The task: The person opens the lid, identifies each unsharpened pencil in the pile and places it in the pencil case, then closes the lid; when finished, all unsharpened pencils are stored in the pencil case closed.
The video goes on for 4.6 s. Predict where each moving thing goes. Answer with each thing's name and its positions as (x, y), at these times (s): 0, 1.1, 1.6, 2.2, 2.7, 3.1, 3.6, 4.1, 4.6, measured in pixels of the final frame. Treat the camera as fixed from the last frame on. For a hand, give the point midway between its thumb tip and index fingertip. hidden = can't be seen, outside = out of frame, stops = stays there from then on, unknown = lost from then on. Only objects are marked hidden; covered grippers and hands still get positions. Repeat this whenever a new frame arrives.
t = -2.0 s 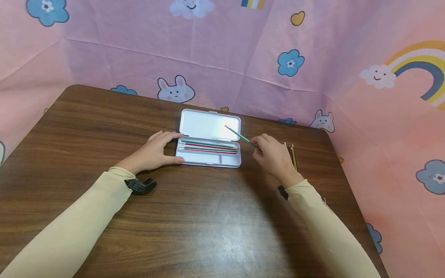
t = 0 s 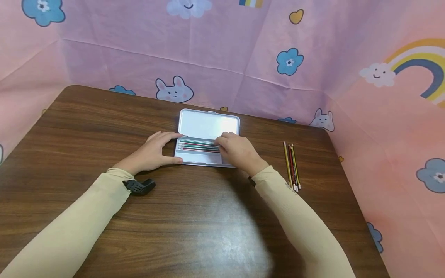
yellow striped pencil: (288, 164) (288, 166) (282, 164) (276, 161) (272, 155) (264, 146) (232, 143) (207, 147) (207, 148)
right hand: (212, 146) (281, 172) (275, 168) (271, 164) (270, 160) (263, 151) (237, 146) (210, 148) (207, 147)

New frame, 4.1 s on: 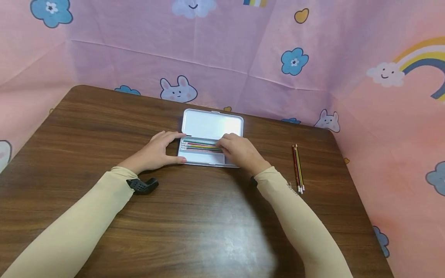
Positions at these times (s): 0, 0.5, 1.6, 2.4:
right hand: (213, 148) (210, 146) (244, 139) (236, 147)

